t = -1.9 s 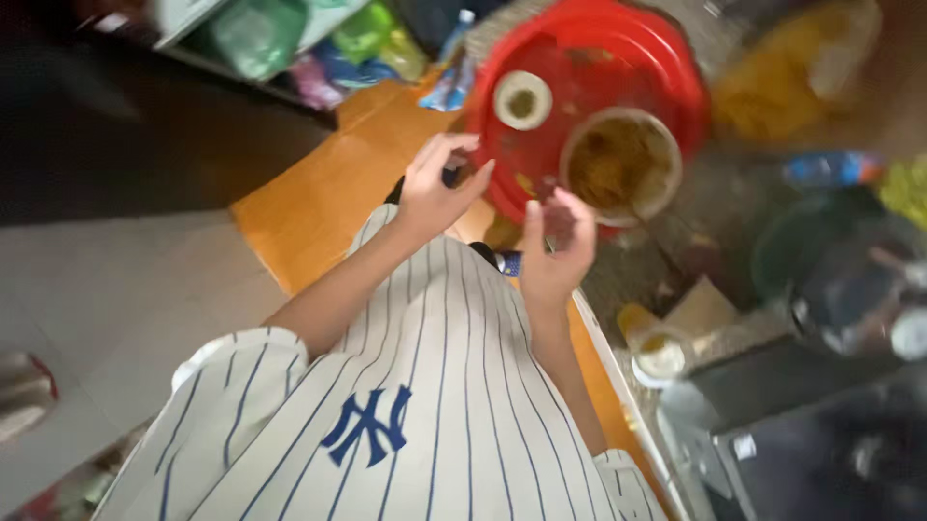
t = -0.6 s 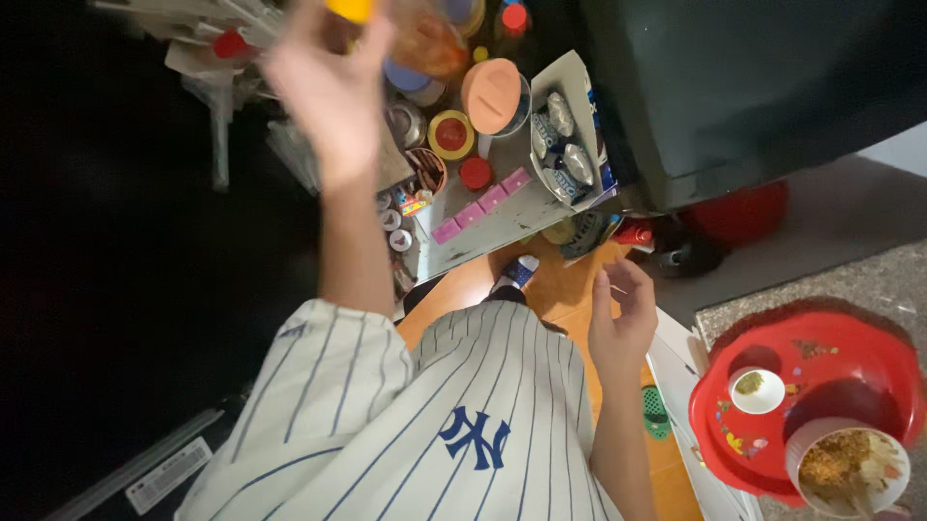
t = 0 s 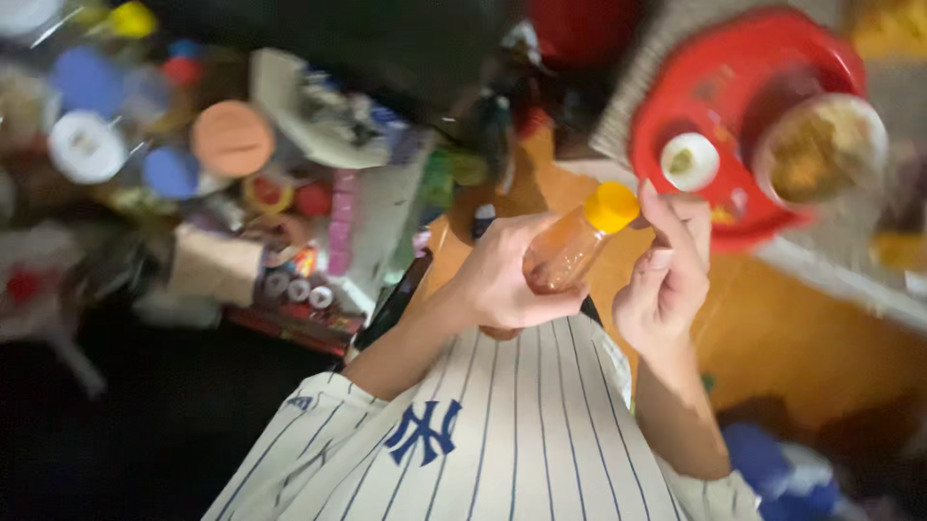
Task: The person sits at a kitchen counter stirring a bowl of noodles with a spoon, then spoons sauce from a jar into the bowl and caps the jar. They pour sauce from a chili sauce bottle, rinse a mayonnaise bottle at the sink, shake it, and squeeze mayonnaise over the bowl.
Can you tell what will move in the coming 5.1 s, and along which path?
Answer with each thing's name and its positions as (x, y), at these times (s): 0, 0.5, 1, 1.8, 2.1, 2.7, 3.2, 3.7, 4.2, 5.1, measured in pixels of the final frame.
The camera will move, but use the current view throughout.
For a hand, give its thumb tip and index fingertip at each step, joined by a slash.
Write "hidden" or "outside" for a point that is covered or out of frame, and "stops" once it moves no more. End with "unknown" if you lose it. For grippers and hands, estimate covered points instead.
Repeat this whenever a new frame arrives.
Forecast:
chili sauce bottle with yellow cap: (559, 256) (762, 379) (838, 390) (769, 315) (856, 288) (919, 230) outside (921, 181) (926, 245) outside
left hand: (582, 293)/(581, 231) (796, 423)/(785, 377) (828, 411)/(801, 374) (775, 331)/(820, 280) (701, 281)/(717, 240) (743, 238)/(753, 198) (757, 228)/(758, 190) (753, 216)/(755, 179) (751, 221)/(752, 184) (744, 216)/(743, 180)
right hand: (646, 255)/(636, 195) (909, 371)/(910, 329) (918, 379)/outside (781, 289)/(741, 264) (903, 315)/(887, 292) outside outside outside outside outside

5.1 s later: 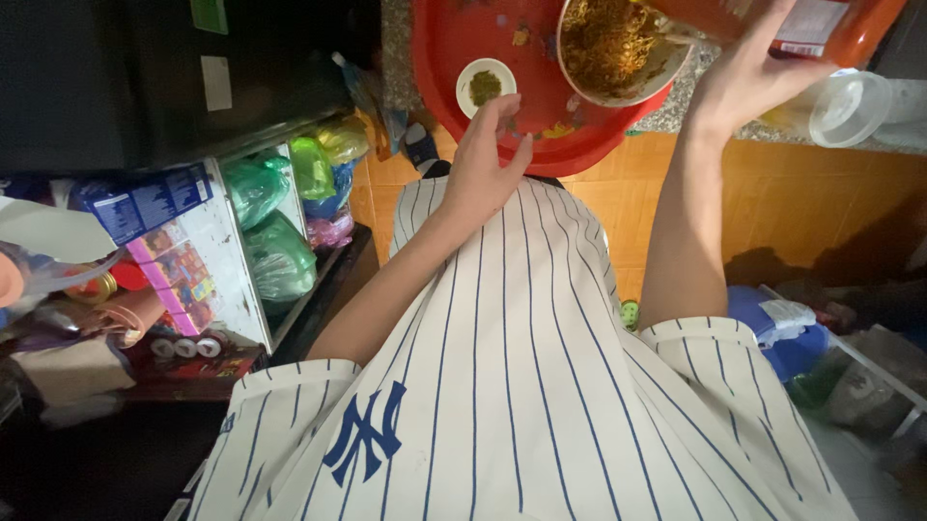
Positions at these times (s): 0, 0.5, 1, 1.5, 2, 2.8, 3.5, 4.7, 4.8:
chili sauce bottle with yellow cap: (772, 19) (750, 86) (769, 36) (714, 108) (552, 143) (145, 211) outside outside outside
left hand: (529, 139)/(516, 97) (527, 138)/(514, 98) (532, 140)/(520, 96) (531, 143)/(518, 102) (570, 176)/(566, 96) (175, 175)/(70, 177) outside outside outside
right hand: (791, 3)/(864, 10) (773, 71)/(836, 80) (790, 15)/(860, 30) (776, 127)/(739, 99) (538, 127)/(506, 136) (221, 101)/(228, 94) (115, 99)/(134, 89) outside outside

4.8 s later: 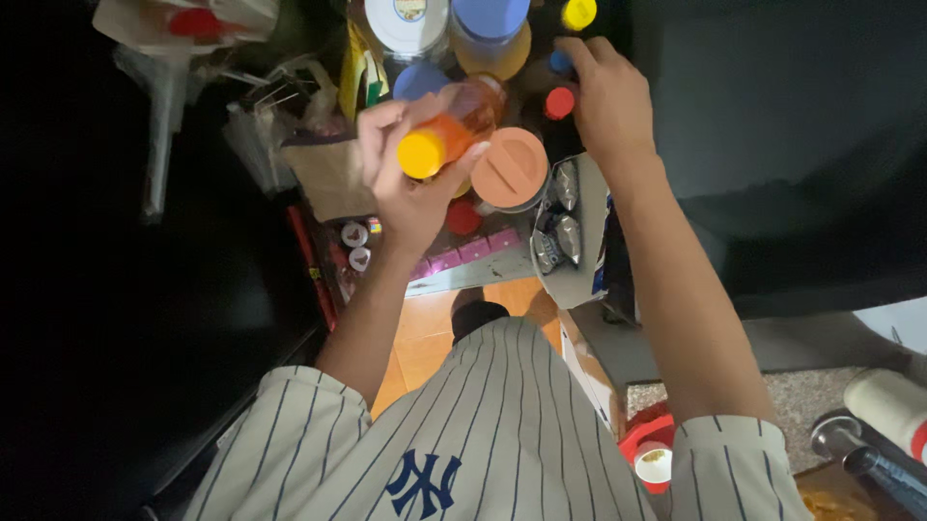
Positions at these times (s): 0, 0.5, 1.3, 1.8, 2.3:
chili sauce bottle with yellow cap: (450, 126) (479, 120) (436, 167) stops
mayonnaise bottle with blue cap: (561, 64) (608, 118) (739, 270) outside outside
left hand: (482, 145)/(434, 104) (507, 140)/(480, 87) (571, 289)/(566, 192) outside outside
right hand: (579, 81)/(562, 41) (581, 70)/(570, 41) (787, 314)/(825, 294) outside outside

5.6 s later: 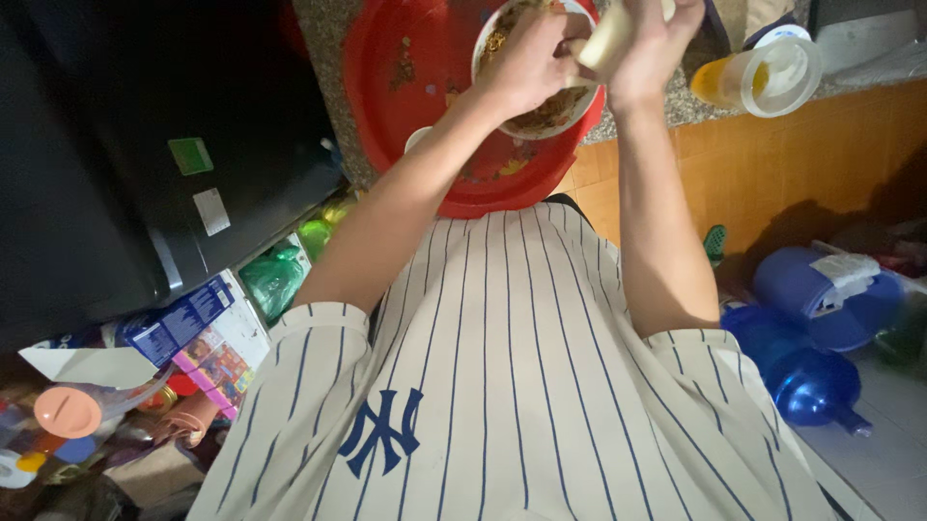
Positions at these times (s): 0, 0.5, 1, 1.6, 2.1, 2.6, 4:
mayonnaise bottle with blue cap: (611, 36) outside (625, 54) (629, 48) (635, 49) (591, 96) (590, 210)
left hand: (576, 60)/(588, 48) outside (586, 64)/(598, 52) (600, 59)/(596, 44) (527, 106)/(528, 97) (596, 108)/(585, 62) (624, 230)/(625, 165)

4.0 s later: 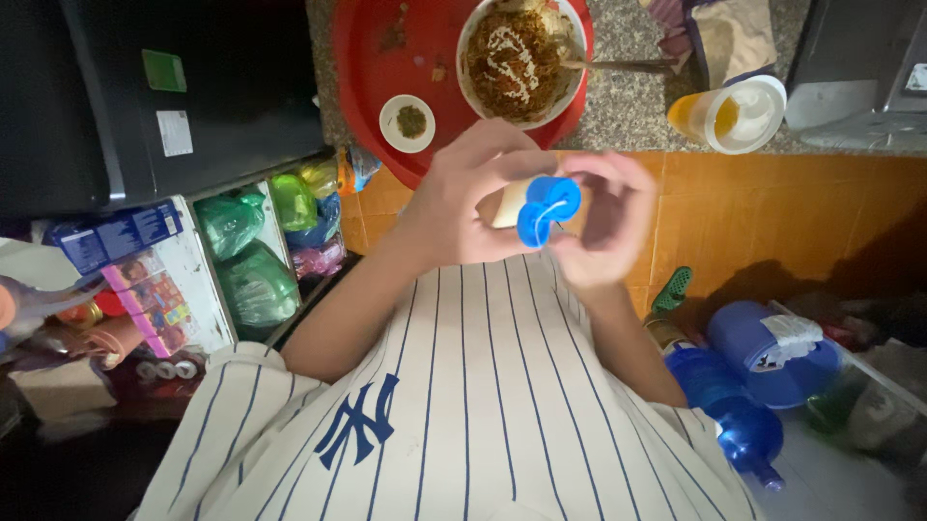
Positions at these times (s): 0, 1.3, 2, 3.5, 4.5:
mayonnaise bottle with blue cap: (519, 204) (497, 208) (465, 170) (419, 211) outside
left hand: (549, 231)/(553, 165) (519, 243)/(529, 192) (496, 190)/(500, 141) (446, 221)/(449, 200) outside
right hand: (545, 234)/(607, 151) (644, 409)/(714, 168) (846, 301)/(660, 146) (671, 327)/(588, 243) outside

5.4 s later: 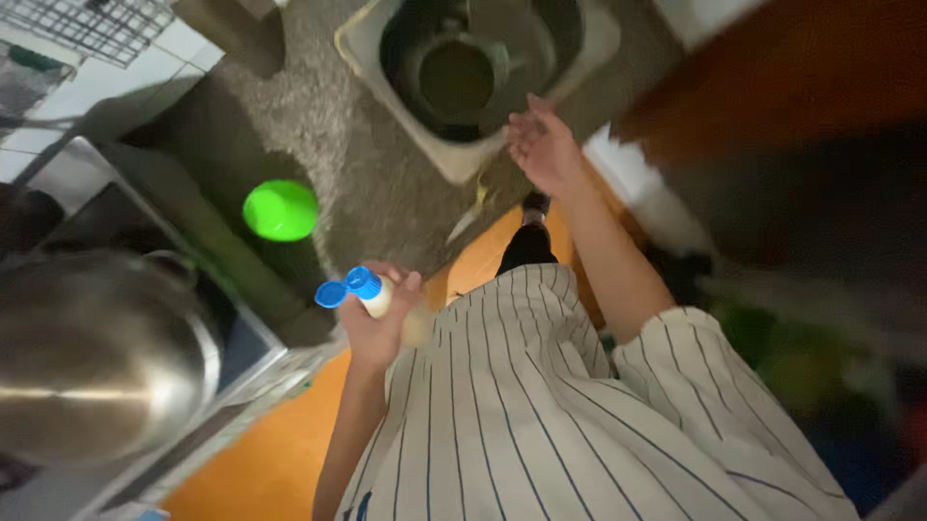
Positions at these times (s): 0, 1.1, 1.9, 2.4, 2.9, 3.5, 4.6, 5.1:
mayonnaise bottle with blue cap: (388, 305) (524, 154) (512, 179) (519, 169) (516, 173) (508, 174) (478, 249) outside
left hand: (415, 283)/(399, 280) (517, 121)/(513, 132) (499, 145)/(495, 154) (507, 133)/(505, 143) (504, 137)/(500, 150) (494, 138)/(495, 149) (451, 227)/(452, 236) outside/(319, 518)
right hand: (536, 107)/(526, 95) outside outside outside outside outside (416, 41)/(428, 32) (342, 233)/(354, 218)

